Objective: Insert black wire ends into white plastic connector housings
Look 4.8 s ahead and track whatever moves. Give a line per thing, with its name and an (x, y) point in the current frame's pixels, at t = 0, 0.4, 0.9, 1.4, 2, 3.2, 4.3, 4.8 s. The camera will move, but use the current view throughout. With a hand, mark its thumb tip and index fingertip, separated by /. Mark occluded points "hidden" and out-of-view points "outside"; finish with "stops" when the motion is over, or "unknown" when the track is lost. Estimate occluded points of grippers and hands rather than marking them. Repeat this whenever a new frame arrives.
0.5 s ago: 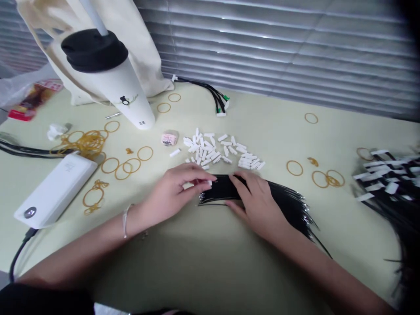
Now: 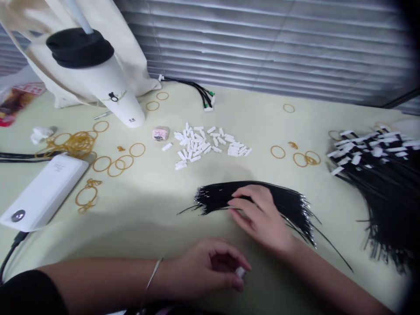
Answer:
white plastic connector housing: (240, 273) (230, 255) (228, 268) (220, 258) (211, 231) (217, 260) (210, 235) (216, 257)
thin black wire: hidden hidden hidden (264, 216) (270, 247) (247, 252) (249, 243) (246, 249)
thin black wire: hidden hidden hidden hidden hidden hidden (267, 236) (244, 247)
left hand: (247, 289)/(249, 276) (231, 266)/(234, 255) (233, 285)/(236, 274) (222, 266)/(225, 261) (215, 234)/(216, 228) (216, 263)/(220, 263) (215, 238)/(211, 233) (217, 260)/(218, 259)
right hand: (233, 209)/(229, 203) (220, 210)/(216, 206) (215, 204)/(213, 206) (226, 203)/(222, 208) (226, 228)/(229, 239) (222, 225)/(221, 225) (234, 229)/(234, 239) (224, 226)/(222, 228)

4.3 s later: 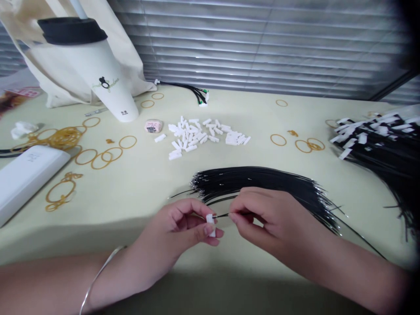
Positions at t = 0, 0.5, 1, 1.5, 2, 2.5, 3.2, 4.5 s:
white plastic connector housing: (211, 224) (221, 256) (214, 231) (212, 223) (211, 224) (212, 223) (212, 223) (206, 210)
thin black wire: (262, 227) (260, 240) (253, 223) (253, 222) (253, 220) (251, 220) (253, 222) (270, 216)
thin black wire: (285, 217) (258, 238) (253, 222) hidden hidden hidden hidden hidden
thin black wire: hidden hidden (269, 198) (290, 212) (288, 212) (285, 211) (281, 211) (269, 205)
left hand: (217, 227)/(212, 222) (222, 260)/(223, 259) (221, 234)/(216, 231) (217, 225)/(211, 219) (219, 228)/(211, 222) (219, 229)/(213, 222) (217, 226)/(214, 218) (209, 211)/(208, 203)
right hand: (241, 216)/(243, 229) (228, 213)/(225, 217) (237, 192)/(236, 198) (232, 214)/(235, 228) (234, 216)/(236, 229) (234, 218)/(237, 229) (237, 216)/(237, 226) (232, 223)/(231, 233)

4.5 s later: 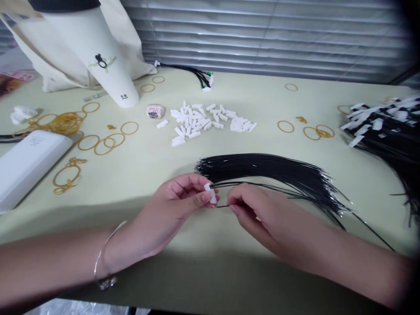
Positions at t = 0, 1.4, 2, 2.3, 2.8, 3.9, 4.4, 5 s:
white plastic connector housing: (211, 193) (210, 195) (218, 210) (226, 235) (208, 191) (208, 192) (207, 193) (227, 271)
thin black wire: (276, 199) (278, 200) (257, 207) hidden hidden hidden hidden hidden
thin black wire: hidden hidden hidden hidden (285, 186) (284, 201) (290, 199) (263, 240)
left hand: (214, 194)/(212, 187) (214, 196)/(211, 190) (221, 215)/(217, 211) (221, 232)/(226, 236) (213, 189)/(208, 187) (213, 192)/(208, 187) (212, 194)/(209, 189) (212, 265)/(227, 284)
right hand: (236, 207)/(235, 216) (234, 203)/(234, 213) (241, 181)/(239, 189) (221, 176)/(220, 181) (247, 180)/(250, 189) (237, 201)/(239, 210) (229, 203)/(233, 212) (249, 217)/(239, 182)

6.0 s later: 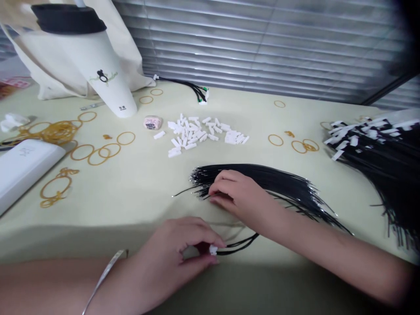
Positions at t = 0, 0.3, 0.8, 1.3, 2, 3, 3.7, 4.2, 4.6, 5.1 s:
white plastic connector housing: (213, 250) (213, 250) (211, 235) (207, 219) stops
thin black wire: hidden hidden (275, 200) (273, 216) (272, 214) (271, 215) stops
left hand: (213, 255)/(225, 254) (216, 256)/(225, 252) (215, 242)/(220, 234) (212, 223)/(211, 212) (210, 218)/(211, 206) stops
right hand: (212, 197)/(212, 200) (213, 194)/(211, 199) (225, 194)/(220, 200) (227, 210)/(232, 223) (226, 211)/(232, 226) (226, 207)/(228, 219) (229, 206)/(234, 220) (228, 208)/(230, 221) (228, 216)/(229, 226) (230, 209)/(228, 218)

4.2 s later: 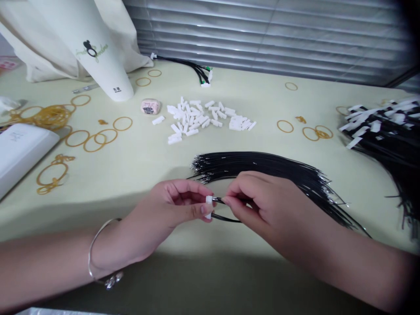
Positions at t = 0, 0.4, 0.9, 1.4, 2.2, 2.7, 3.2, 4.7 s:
thin black wire: (279, 207) (278, 207) (278, 206) (277, 206) (271, 210) (275, 211) stops
right hand: (232, 197)/(234, 210) (232, 205)/(232, 216) (234, 198)/(232, 207) (236, 202)/(232, 209) (238, 198)/(235, 207) (234, 198)/(228, 211) (231, 198)/(230, 215) (228, 202)/(219, 203)

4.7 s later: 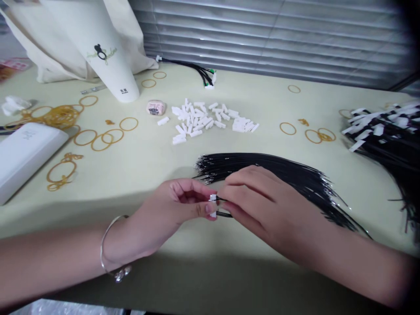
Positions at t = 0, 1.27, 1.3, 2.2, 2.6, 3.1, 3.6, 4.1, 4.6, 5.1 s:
white plastic connector housing: (213, 205) (212, 203) (212, 203) (216, 214) (212, 201) stops
thin black wire: (279, 208) (266, 207) (266, 207) (265, 214) hidden hidden hidden hidden hidden hidden
left hand: (218, 208)/(217, 197) (218, 208)/(213, 196) (218, 208)/(213, 196) (222, 221)/(216, 211) (218, 205)/(214, 195) (217, 206)/(213, 197) stops
right hand: (232, 201)/(222, 202) (242, 196)/(238, 204) (242, 196)/(238, 204) (228, 172)/(225, 178) (244, 194)/(246, 205) (241, 196)/(245, 209) (237, 196)/(241, 209) (238, 196)/(243, 209) (239, 200)/(241, 211) (238, 195)/(240, 208)

